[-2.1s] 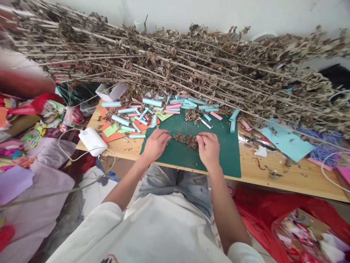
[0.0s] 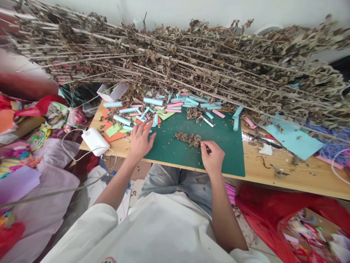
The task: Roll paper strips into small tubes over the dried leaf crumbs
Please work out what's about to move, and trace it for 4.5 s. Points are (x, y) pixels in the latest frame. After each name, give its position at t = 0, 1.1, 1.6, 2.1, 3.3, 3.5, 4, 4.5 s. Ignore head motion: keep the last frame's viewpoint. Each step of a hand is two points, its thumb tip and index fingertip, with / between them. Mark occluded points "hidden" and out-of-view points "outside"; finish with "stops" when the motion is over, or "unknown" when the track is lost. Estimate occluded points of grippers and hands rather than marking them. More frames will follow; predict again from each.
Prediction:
pink paper tube: (173, 110) (179, 108) (178, 122) (173, 141) (190, 139) (191, 140) (194, 142) (193, 144)
left hand: (155, 132)/(154, 121) (177, 109)/(179, 108) (177, 125)/(180, 122) (173, 143)/(173, 139) (190, 142)/(191, 138) (191, 142)/(192, 138) (192, 146)/(195, 142) (193, 147)/(196, 142)
right hand: (203, 143)/(200, 143) (204, 143)/(200, 144) (204, 143)/(200, 144) (196, 146)/(198, 142) (195, 140)/(195, 138) (196, 142)/(193, 140) (201, 141)/(200, 140) (199, 144)/(195, 139)

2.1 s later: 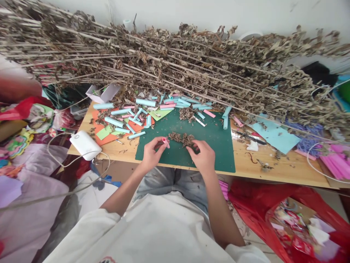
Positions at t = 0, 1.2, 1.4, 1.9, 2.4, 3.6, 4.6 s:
pink paper tube: (166, 142) (183, 139) (183, 140) (186, 142) (186, 144) (185, 143) (149, 131)
left hand: (166, 144)/(167, 140) (183, 142)/(184, 139) (184, 142)/(185, 139) (185, 146)/(188, 142) (186, 147)/(188, 142) (186, 146)/(188, 142) (150, 132)/(150, 129)
right hand: (189, 146)/(191, 142) (188, 140)/(188, 138) (189, 141)/(186, 140) (193, 140)/(192, 139) (191, 143)/(187, 139) (190, 144)/(186, 141) (162, 141)/(160, 142)

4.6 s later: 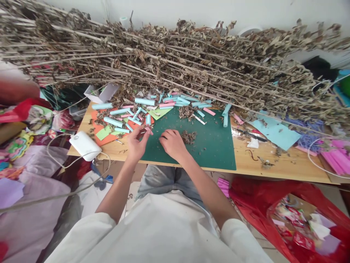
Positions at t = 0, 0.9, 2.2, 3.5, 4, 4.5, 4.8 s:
pink paper tube: (149, 131) (169, 128) (174, 131) stops
clump of dried leaf crumbs: (187, 137) (180, 139) stops
left hand: (150, 132)/(149, 129) (170, 131)/(170, 128) (174, 133)/(175, 130) stops
right hand: (162, 141)/(160, 141) (202, 123)/(196, 121) (177, 132)/(175, 131) (185, 127)/(181, 128) (175, 131)/(173, 131) (176, 129)/(173, 128) (175, 132)/(173, 132)

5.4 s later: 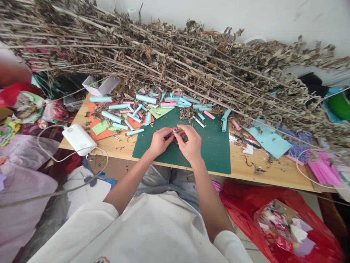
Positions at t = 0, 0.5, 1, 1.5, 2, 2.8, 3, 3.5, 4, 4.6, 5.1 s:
thin white rod: (199, 123) (199, 123) (198, 122) (218, 129) (191, 130) (177, 126) (182, 125) (190, 122) (188, 125) (191, 127) (191, 130)
right hand: (178, 133)/(176, 128) (176, 134)/(174, 129) (202, 126)/(201, 125) (222, 128)/(221, 126) (201, 131)/(198, 129) (175, 126)/(174, 129) (183, 122)/(181, 124) (194, 119)/(191, 122) (194, 124)/(190, 126) (196, 127)/(193, 127) (197, 127)/(193, 129)

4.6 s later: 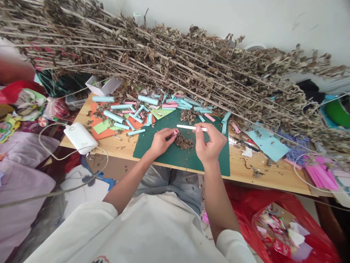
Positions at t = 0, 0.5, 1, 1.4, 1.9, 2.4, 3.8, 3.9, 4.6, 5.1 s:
thin white rod: (192, 128) (192, 132) (197, 131) (194, 131) (198, 132) (191, 132) (191, 126) (186, 127) (191, 126) (192, 130)
right hand: (197, 128)/(194, 129) (198, 129)/(194, 130) (205, 130)/(200, 131) (201, 130)/(196, 131) (205, 130)/(200, 131) (199, 132)/(195, 132) (196, 122)/(192, 126) (192, 123)/(189, 126) (194, 124)/(191, 126) (199, 129)/(196, 130)

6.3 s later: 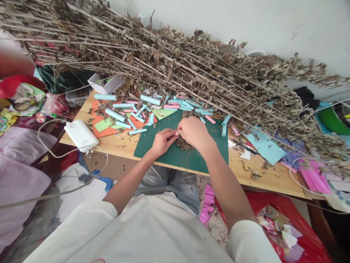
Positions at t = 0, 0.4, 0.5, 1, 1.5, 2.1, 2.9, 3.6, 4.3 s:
thin white rod: (179, 130) (179, 130) (179, 130) (180, 131) hidden hidden (201, 129) stops
right hand: (180, 131)/(181, 132) (181, 129)/(180, 132) (183, 129)/(181, 131) (181, 129)/(180, 132) (177, 132)/(177, 129) (193, 133)/(196, 136) (195, 141)/(190, 141) (192, 138)/(187, 137) (189, 135)/(190, 132)

